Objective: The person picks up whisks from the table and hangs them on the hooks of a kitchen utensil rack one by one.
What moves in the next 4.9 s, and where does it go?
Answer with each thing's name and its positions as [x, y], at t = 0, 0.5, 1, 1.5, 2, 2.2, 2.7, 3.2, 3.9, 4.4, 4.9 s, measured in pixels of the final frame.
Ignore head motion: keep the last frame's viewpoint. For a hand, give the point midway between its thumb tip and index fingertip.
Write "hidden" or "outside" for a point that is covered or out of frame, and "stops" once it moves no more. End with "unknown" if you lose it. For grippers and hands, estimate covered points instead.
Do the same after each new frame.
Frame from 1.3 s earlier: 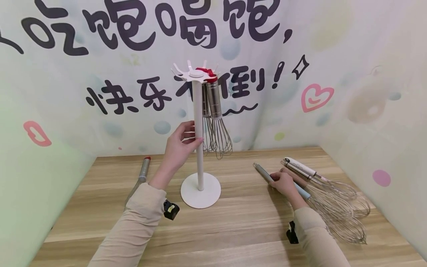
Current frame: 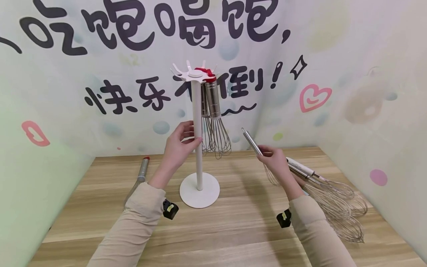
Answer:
small steel whisk: [260, 154] [258, 146] [257, 139] [256, 129] [256, 121] [256, 119] [253, 115] [250, 115] [245, 117] [241, 119] [235, 122]
right hand: [257, 151] [254, 143] [254, 135] [252, 124] [252, 116] [252, 114] [250, 111] [247, 111] [244, 114] [240, 116] [233, 119]

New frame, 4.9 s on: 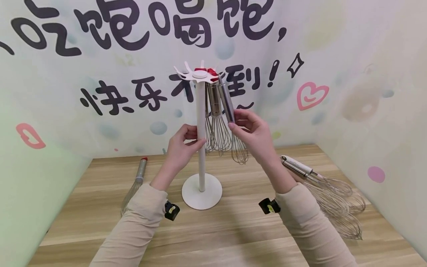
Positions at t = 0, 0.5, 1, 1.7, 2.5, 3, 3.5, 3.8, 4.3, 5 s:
small steel whisk: [232, 122] [227, 123] [224, 124] [222, 124] [219, 124] [218, 124] stops
right hand: [230, 119] [226, 122] [224, 125] [221, 130] [217, 134] [217, 137] [220, 135] [228, 135] [245, 138] [260, 149]

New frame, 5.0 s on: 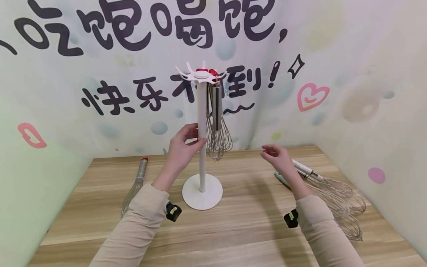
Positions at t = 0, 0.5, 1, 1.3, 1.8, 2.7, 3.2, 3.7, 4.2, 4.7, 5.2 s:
blue-handled whisk: [317, 203] [317, 203] [317, 203] [317, 203] [298, 194] [303, 196] [303, 196] [300, 194] [293, 188] [287, 179] [283, 170]
right hand: [261, 150] [270, 158] [279, 167] [282, 170] [287, 177] [286, 182] [284, 183] [280, 180] [275, 170] [272, 159] [268, 146]

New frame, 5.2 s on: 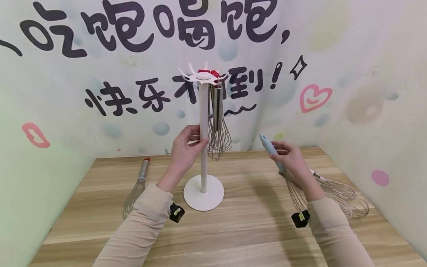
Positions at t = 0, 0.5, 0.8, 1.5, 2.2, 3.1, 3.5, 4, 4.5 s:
blue-handled whisk: [284, 172] [278, 161] [275, 156] [272, 144] [267, 135] [261, 127] [257, 128] [251, 128] [245, 129]
white utensil rack: [204, 138] [205, 138] [206, 138] [210, 137] [216, 136] stops
left hand: [205, 134] [206, 134] [207, 134] [211, 133] [216, 132] stops
right hand: [270, 148] [265, 136] [262, 130] [261, 116] [259, 106] [256, 98] [252, 99] [247, 100] [243, 103]

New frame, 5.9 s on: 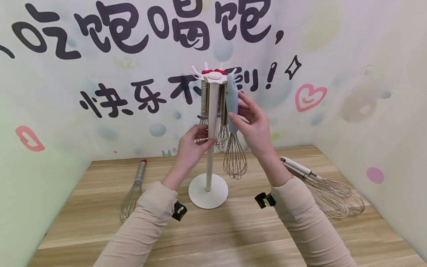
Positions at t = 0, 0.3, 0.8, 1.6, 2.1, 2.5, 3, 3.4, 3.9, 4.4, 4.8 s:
blue-handled whisk: [233, 129] [232, 129] [231, 128] [231, 129] [231, 129] [231, 129] [231, 127] [232, 127] [233, 126] [227, 121] [227, 121]
left hand: [212, 134] [208, 129] [196, 105] [197, 75] [200, 72] [200, 71] [200, 71] [202, 71] [203, 73] [201, 72] [196, 72]
right hand: [233, 104] [233, 104] [231, 107] [231, 112] stops

